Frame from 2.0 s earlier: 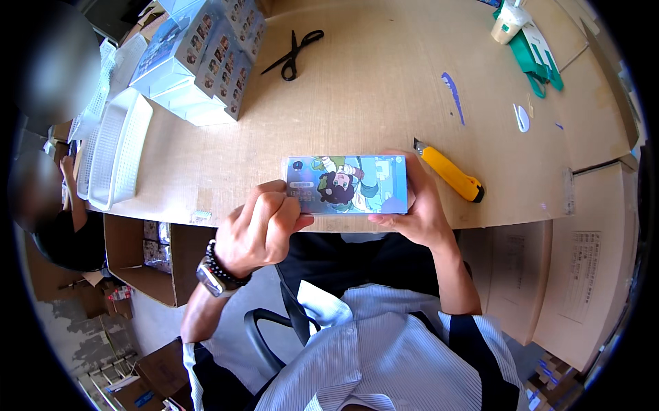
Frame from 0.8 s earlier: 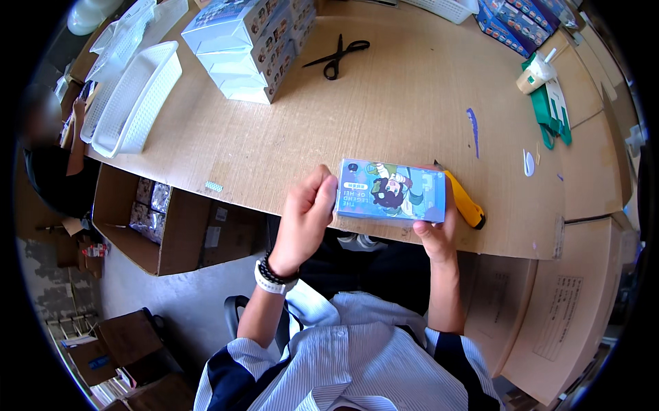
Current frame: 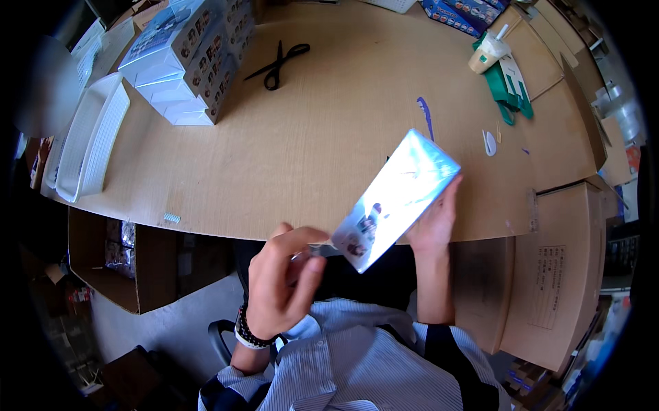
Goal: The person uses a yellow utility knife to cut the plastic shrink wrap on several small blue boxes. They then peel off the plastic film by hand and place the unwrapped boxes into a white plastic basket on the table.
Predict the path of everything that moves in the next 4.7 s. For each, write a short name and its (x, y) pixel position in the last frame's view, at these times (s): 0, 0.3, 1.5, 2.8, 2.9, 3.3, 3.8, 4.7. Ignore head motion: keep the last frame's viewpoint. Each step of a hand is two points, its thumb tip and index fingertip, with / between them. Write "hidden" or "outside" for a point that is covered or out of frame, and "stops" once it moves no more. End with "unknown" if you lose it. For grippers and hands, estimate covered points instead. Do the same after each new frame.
blue illustrated box: (395, 200) (395, 191) (371, 203) (407, 167) (373, 180) (339, 155) (342, 151) (342, 151)
clear plastic shrink wrap: (379, 214) (366, 216) (371, 219) (201, 171) (215, 178) (267, 204) (297, 232) (467, 226)
left hand: (321, 258)/(317, 235) (398, 231)/(363, 197) (330, 228)/(335, 225) (149, 186)/(156, 191) (161, 187)/(165, 191) (237, 197)/(229, 174) (276, 254)/(269, 243) (432, 252)/(462, 220)
right hand: (462, 180)/(426, 152) (447, 189)/(401, 163) (411, 208)/(399, 169) (436, 187)/(446, 146) (395, 204)/(407, 159) (394, 163)/(366, 148) (338, 257)/(321, 204) (419, 252)/(415, 217)

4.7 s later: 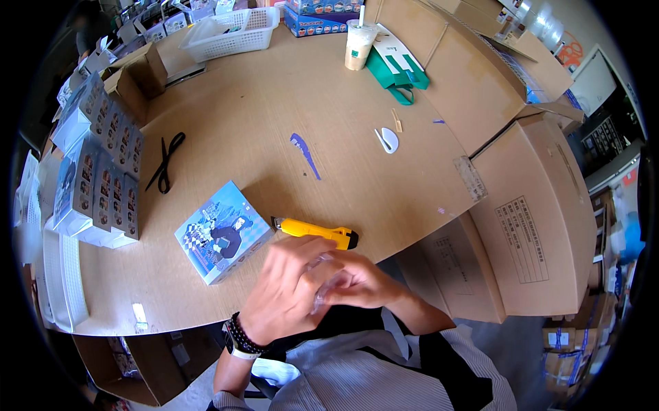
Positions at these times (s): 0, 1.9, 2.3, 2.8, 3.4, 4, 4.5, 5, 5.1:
blue illustrated box: (223, 232) (240, 252) (238, 251) (199, 258) stops
blue illustrated box: (75, 190) (77, 182) (64, 234) (220, 257) (276, 249) (288, 259) (264, 259) (261, 250) (261, 249)
yellow utility knife: (317, 232) (317, 232) (317, 232) (317, 232) (317, 232) (317, 232) (318, 210) (291, 219) (277, 222)
clear plastic shrink wrap: (324, 279) (445, 135) stops
left hand: (335, 294)/(337, 263) (93, 205)/(60, 202) (70, 274)/(48, 266) (269, 308)/(192, 296) (294, 302)/(270, 276) (287, 304)/(230, 261) (268, 297)/(253, 258) (266, 289)/(266, 240) (264, 289)/(266, 241)
right hand: (321, 299)/(305, 268) (273, 294)/(254, 250) (262, 296)/(247, 263) (260, 301)/(248, 247) (305, 254)/(306, 221) (322, 273)/(316, 226) (336, 217)/(332, 193) (339, 228)/(312, 197) (334, 231)/(299, 203)

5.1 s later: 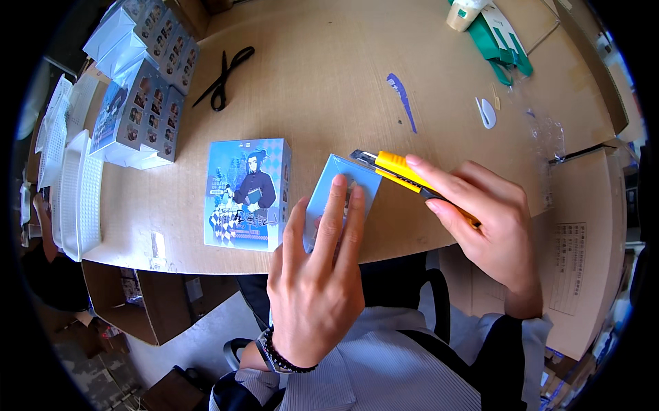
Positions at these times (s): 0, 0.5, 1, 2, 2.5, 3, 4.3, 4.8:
blue illustrated box: (342, 200) (338, 199) (336, 202) (297, 190) (255, 194) (225, 188) stops
blue illustrated box: (122, 114) (122, 114) (122, 114) (122, 114) (122, 114) (122, 114) (315, 213) (331, 189)
yellow utility knife: (414, 178) (399, 172) (398, 168) (407, 177) (309, 192) (328, 179) (454, 184) (372, 145)
left hand: (331, 250)/(356, 193) (334, 251)/(358, 197) (332, 252)/(352, 194) (354, 221)/(320, 163) (230, 230)/(198, 199) (140, 127)/(92, 132) (347, 300)/(321, 266) (336, 245)/(345, 192)
right hand: (441, 201)/(419, 157) (432, 203)/(398, 161) (432, 204)/(380, 154) (412, 199)/(405, 182) (313, 202)/(307, 195) (335, 193)/(327, 172) (453, 208)/(457, 164) (405, 166)/(360, 132)

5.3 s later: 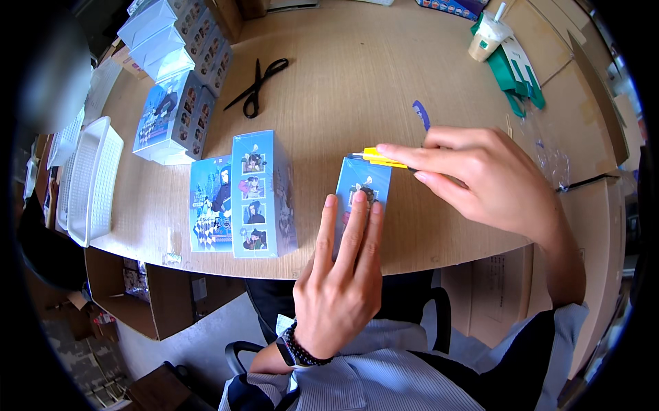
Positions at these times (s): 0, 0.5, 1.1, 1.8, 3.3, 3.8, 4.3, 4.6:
blue illustrated box: (362, 203) (363, 207) (367, 208) (367, 210) (302, 188) stops
blue illustrated box: (165, 117) (165, 117) (165, 117) (165, 117) (177, 108) (378, 151) (415, 202) (414, 220)
yellow utility knife: (396, 159) (415, 164) (428, 169) (469, 168) (416, 199) (461, 184) (457, 197) (467, 187)
left hand: (361, 257)/(376, 209) (358, 257)/(374, 209) (363, 255)/(378, 208) (365, 257)/(380, 212) (186, 134)/(144, 112) (383, 228)/(401, 167) (425, 286)/(449, 229) (405, 276)/(433, 235)
right hand: (429, 173)/(388, 151) (450, 175)/(413, 156) (463, 178)/(425, 162) (491, 180)/(456, 151) (423, 207)/(418, 180) (471, 196)/(468, 165) (465, 214)/(466, 182) (476, 204)/(472, 168)

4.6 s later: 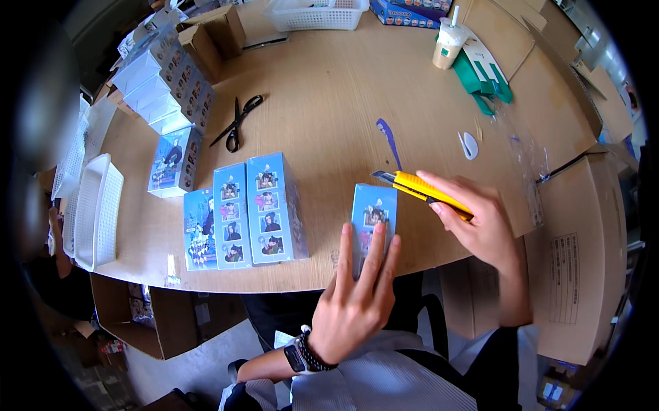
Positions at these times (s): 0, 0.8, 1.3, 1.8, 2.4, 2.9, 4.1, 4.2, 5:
blue illustrated box: (374, 228) (379, 243) (379, 244) (376, 243) (375, 244) (366, 237) (273, 205) stops
blue illustrated box: (175, 161) (175, 161) (175, 161) (175, 161) (175, 161) (175, 161) (183, 153) (179, 149) (357, 217)
yellow utility knife: (424, 192) (410, 198) (419, 198) (407, 199) (405, 199) (432, 189) (328, 217) (347, 213) (452, 201)
left hand: (378, 282)/(397, 240) (377, 296)/(400, 257) (374, 296)/(394, 254) (376, 293)/(396, 255) (376, 293)/(394, 255) (372, 285)/(383, 245) (193, 167)/(159, 155) (189, 165)/(151, 150) (376, 253)/(394, 210)
right hand: (437, 207)/(426, 173) (444, 209)/(411, 184) (451, 204)/(417, 186) (436, 201)/(405, 181) (437, 199)/(410, 183) (457, 181)/(424, 161) (342, 221)/(330, 208) (361, 219)/(347, 202) (462, 212)/(449, 190)

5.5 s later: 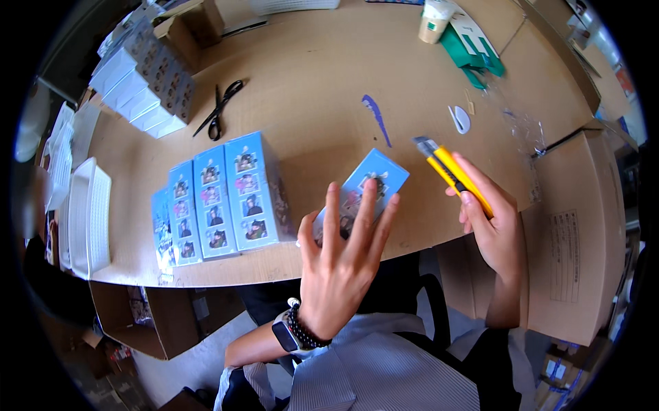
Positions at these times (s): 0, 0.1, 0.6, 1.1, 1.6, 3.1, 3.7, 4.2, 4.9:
blue illustrated box: (356, 198) (358, 197) (360, 199) (359, 198) (359, 196) (376, 196) (374, 202) (365, 224) (413, 230)
yellow utility knife: (453, 177) (441, 174) (419, 166) (408, 153) (448, 173) (511, 175) stops
left hand: (350, 242)/(391, 199) (349, 239)/(390, 198) (359, 240)/(386, 198) (356, 239)/(384, 197) (353, 238)/(380, 196) (380, 259)/(385, 236) (371, 255)/(373, 245) (311, 164)/(308, 159) (242, 196)/(266, 176)
right hand: (464, 196)/(456, 158) (461, 195)/(449, 155) (448, 186)/(421, 151) (441, 164)/(412, 144) (470, 170)/(444, 146) (361, 250)/(395, 185) (358, 258)/(398, 197) (351, 274)/(395, 222) (439, 266)/(440, 199)

